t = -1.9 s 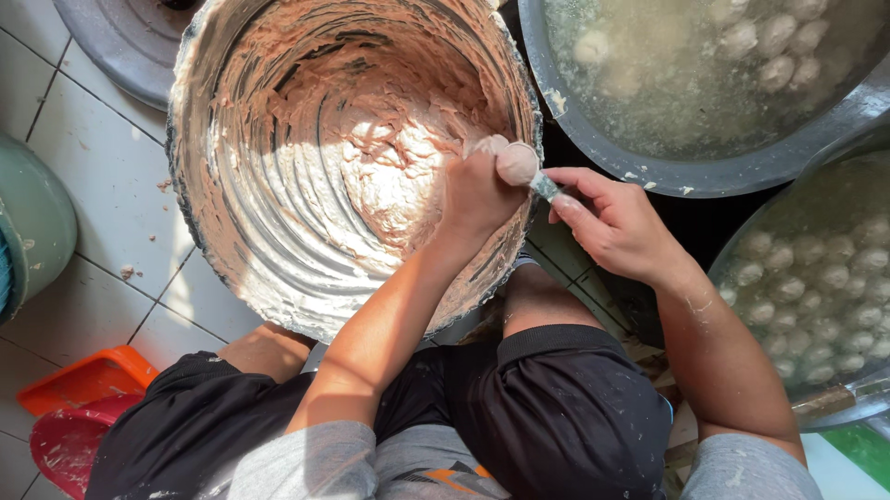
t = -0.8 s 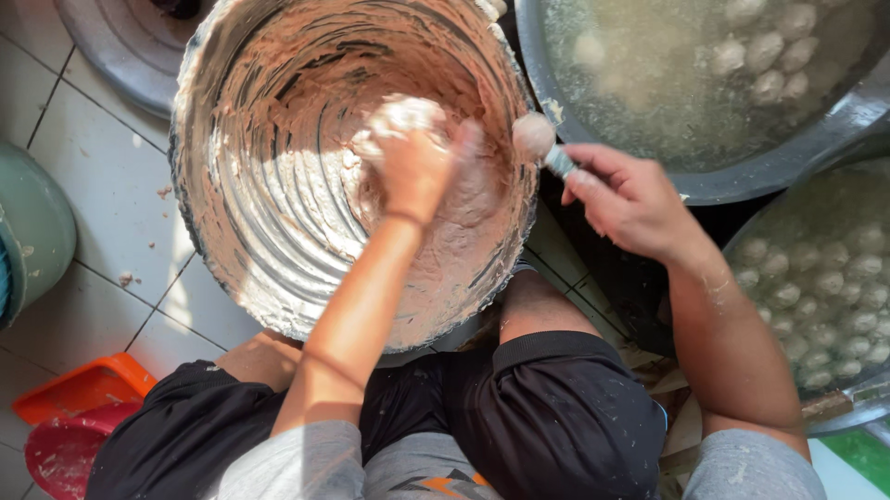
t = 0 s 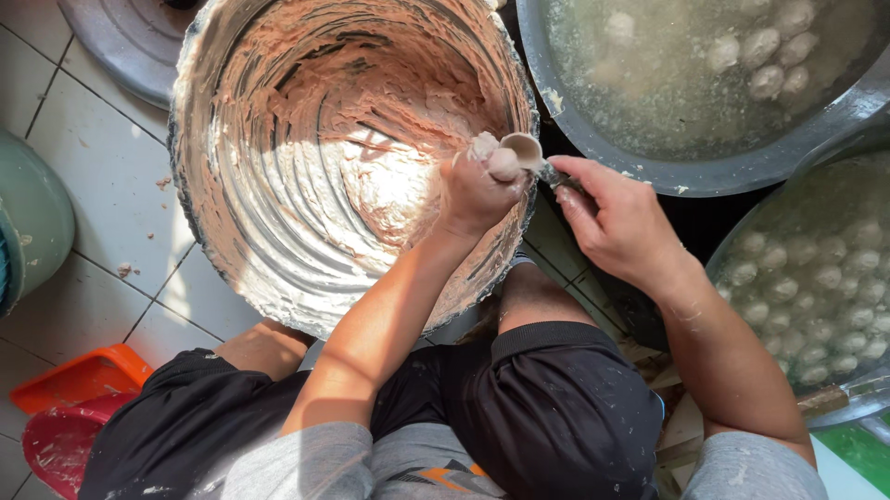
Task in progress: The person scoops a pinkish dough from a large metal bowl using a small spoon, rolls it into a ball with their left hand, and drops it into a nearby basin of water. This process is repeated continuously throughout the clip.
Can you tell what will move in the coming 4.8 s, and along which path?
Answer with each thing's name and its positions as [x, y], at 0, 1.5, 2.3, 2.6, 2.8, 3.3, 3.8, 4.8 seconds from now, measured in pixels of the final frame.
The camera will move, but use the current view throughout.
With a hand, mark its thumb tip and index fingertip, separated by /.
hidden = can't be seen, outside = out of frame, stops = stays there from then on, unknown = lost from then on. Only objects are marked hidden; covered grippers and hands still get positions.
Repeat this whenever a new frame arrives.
small metal spoon: [538, 164] [650, 82] [537, 172] [642, 85] [662, 75] [551, 167] [546, 176] [545, 173]
pinkish dough: [410, 174] [431, 179] [419, 170] [418, 174] [414, 166] [407, 160] [422, 161] [409, 154]
left hand: [528, 165]/[510, 156] [423, 79]/[415, 113] [465, 135]/[462, 120] [344, 163]/[331, 178] [403, 242]/[390, 261] [518, 178]/[505, 173] [469, 169]/[430, 166] [515, 166]/[496, 156]
right hand: [565, 194]/[558, 161] [648, 123]/[659, 88] [564, 192]/[550, 167] [649, 118]/[660, 80] [653, 123]/[670, 82] [585, 192]/[580, 168] [573, 194]/[558, 177] [568, 192]/[555, 171]

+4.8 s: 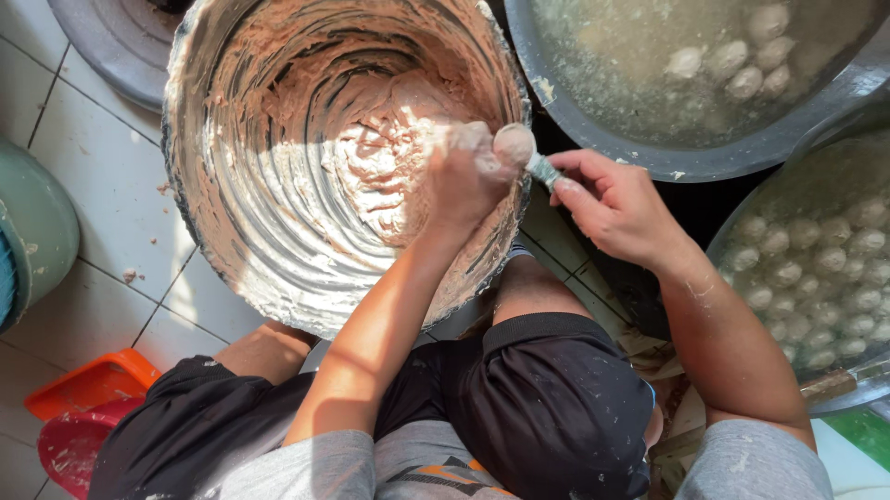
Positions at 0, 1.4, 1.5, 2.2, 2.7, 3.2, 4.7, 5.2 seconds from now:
small metal spoon: [537, 164] [537, 153] [521, 165] [634, 55] [543, 129] [545, 133] [524, 166] [617, 59]
pinkish dough: [403, 153] [401, 153] [400, 154] [408, 167] [393, 178] [403, 159] [408, 149] [400, 166]
left hand: [509, 159]/[490, 151] [509, 153]/[490, 154] [511, 158]/[497, 149] [480, 122]/[453, 97] [513, 137]/[491, 133] [502, 136]/[467, 124] [519, 160]/[505, 148] [420, 126]/[398, 136]
right hand: [561, 183]/[547, 162] [569, 174]/[558, 143] [550, 191]/[537, 160] [645, 92]/[653, 52] [569, 158]/[566, 125] [569, 158]/[553, 129] [548, 188]/[533, 158] [625, 92]/[637, 47]

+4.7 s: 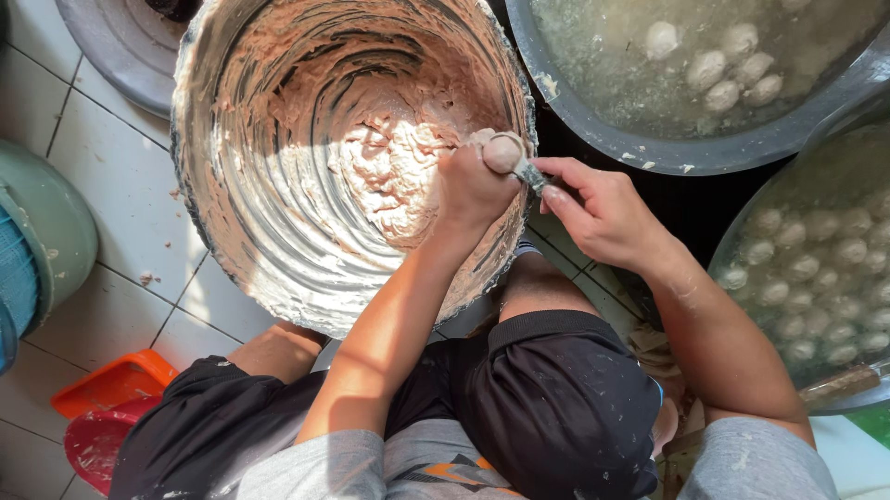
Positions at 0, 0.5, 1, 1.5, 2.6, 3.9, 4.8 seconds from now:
small metal spoon: [526, 169] [615, 60] [534, 152] [587, 106] [538, 137] [639, 35] [541, 139]
left hand: [521, 163]/[507, 152] [422, 132]/[401, 142] [508, 154]/[488, 147] [504, 148]/[475, 149] [495, 143]/[477, 145] [456, 198]/[458, 194] [477, 131]/[446, 130]
right hand: [550, 191]/[535, 161] [624, 93]/[636, 48] [560, 180]/[551, 148] [610, 132]/[606, 97] [575, 154]/[564, 124] [646, 73]/[652, 41] [567, 157]/[553, 141]

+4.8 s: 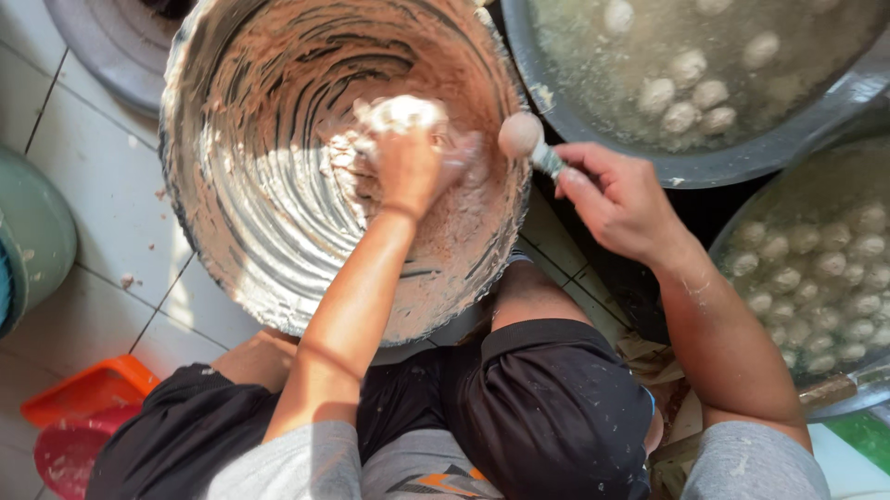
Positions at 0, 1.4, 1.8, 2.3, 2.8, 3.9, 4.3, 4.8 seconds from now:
small metal spoon: [542, 156] [552, 142] [538, 156] [632, 92] [532, 174] [581, 117] [528, 163] [585, 102]
pinkish dough: [410, 167] [396, 153] [397, 161] [405, 159] [401, 157] [396, 160] [394, 159] [407, 160]
left hand: [478, 143]/[447, 140] [511, 152]/[489, 157] [489, 135]/[459, 123] [491, 130]/[478, 145] [507, 160]/[489, 141] [495, 152]/[474, 158] [519, 157]/[500, 150] [461, 136]/[446, 133]
right hand: [567, 176]/[554, 158] [582, 170]/[578, 146] [563, 176]/[555, 156] [634, 131]/[639, 115] [553, 191]/[545, 173] [598, 142]/[599, 105] [554, 192]/[542, 153] [589, 131]/[592, 91]

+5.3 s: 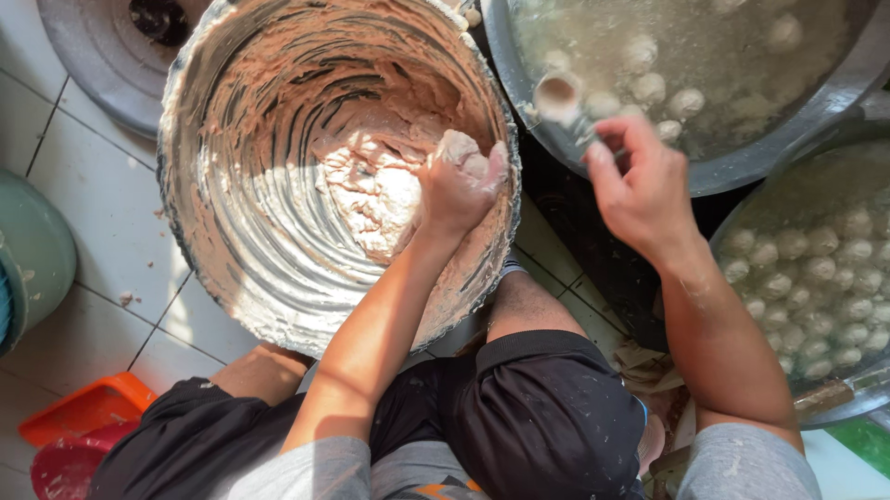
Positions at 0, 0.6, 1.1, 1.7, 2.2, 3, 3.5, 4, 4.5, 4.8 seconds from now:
small metal spoon: [573, 118] [577, 129] [519, 180] [560, 128] [540, 165] [536, 168] [555, 155] [525, 180] [586, 124] [538, 167]
pinkish dough: [389, 169] [406, 174] [390, 175] [387, 173] [406, 177] [397, 165] [398, 172] [397, 167] stops
left hand: [498, 152]/[480, 162] [500, 162]/[475, 155] [516, 167]/[498, 159] [492, 159]/[472, 163] [472, 162]/[438, 157] [506, 168]/[484, 165] [491, 172]/[460, 167] [509, 181]/[491, 176] [498, 172]/[466, 163] [513, 167]/[490, 163]
right hand: [596, 150]/[600, 128] [597, 159]/[597, 123] [544, 203]/[530, 175] [583, 154]/[576, 119] [557, 188]/[546, 160] [566, 196]/[561, 167] [573, 184]/[564, 151] [551, 211]/[543, 174] [598, 165]/[597, 121] [567, 194]/[559, 156]

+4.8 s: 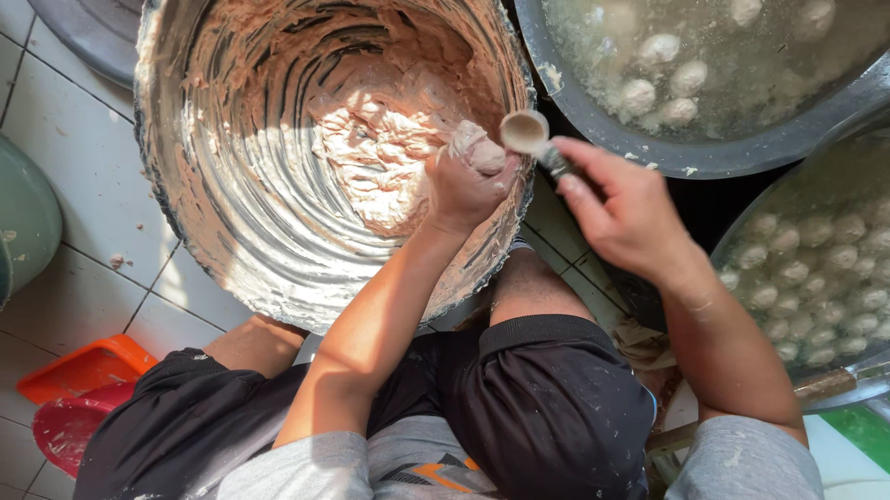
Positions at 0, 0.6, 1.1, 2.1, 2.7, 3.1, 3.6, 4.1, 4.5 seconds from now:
small metal spoon: [542, 150] [596, 79] [555, 127] [525, 157] [606, 53] [584, 86] [523, 156] [549, 133] [548, 140]
left hand: [515, 150]/[491, 145] [469, 120]/[451, 116] [513, 132]/[490, 137] [512, 149]/[493, 144] [470, 73]/[413, 69] [494, 124]/[475, 133] [505, 145]/[478, 135] [515, 137]/[492, 149] [487, 141]/[441, 128]
right hand: [572, 179]/[565, 138] [599, 119]/[603, 74] [590, 148]/[585, 127] [550, 184]/[542, 150] [609, 95]/[616, 54] [608, 125]/[611, 105] [552, 175]/[540, 156] [582, 155]/[577, 121] [569, 167]/[559, 137]

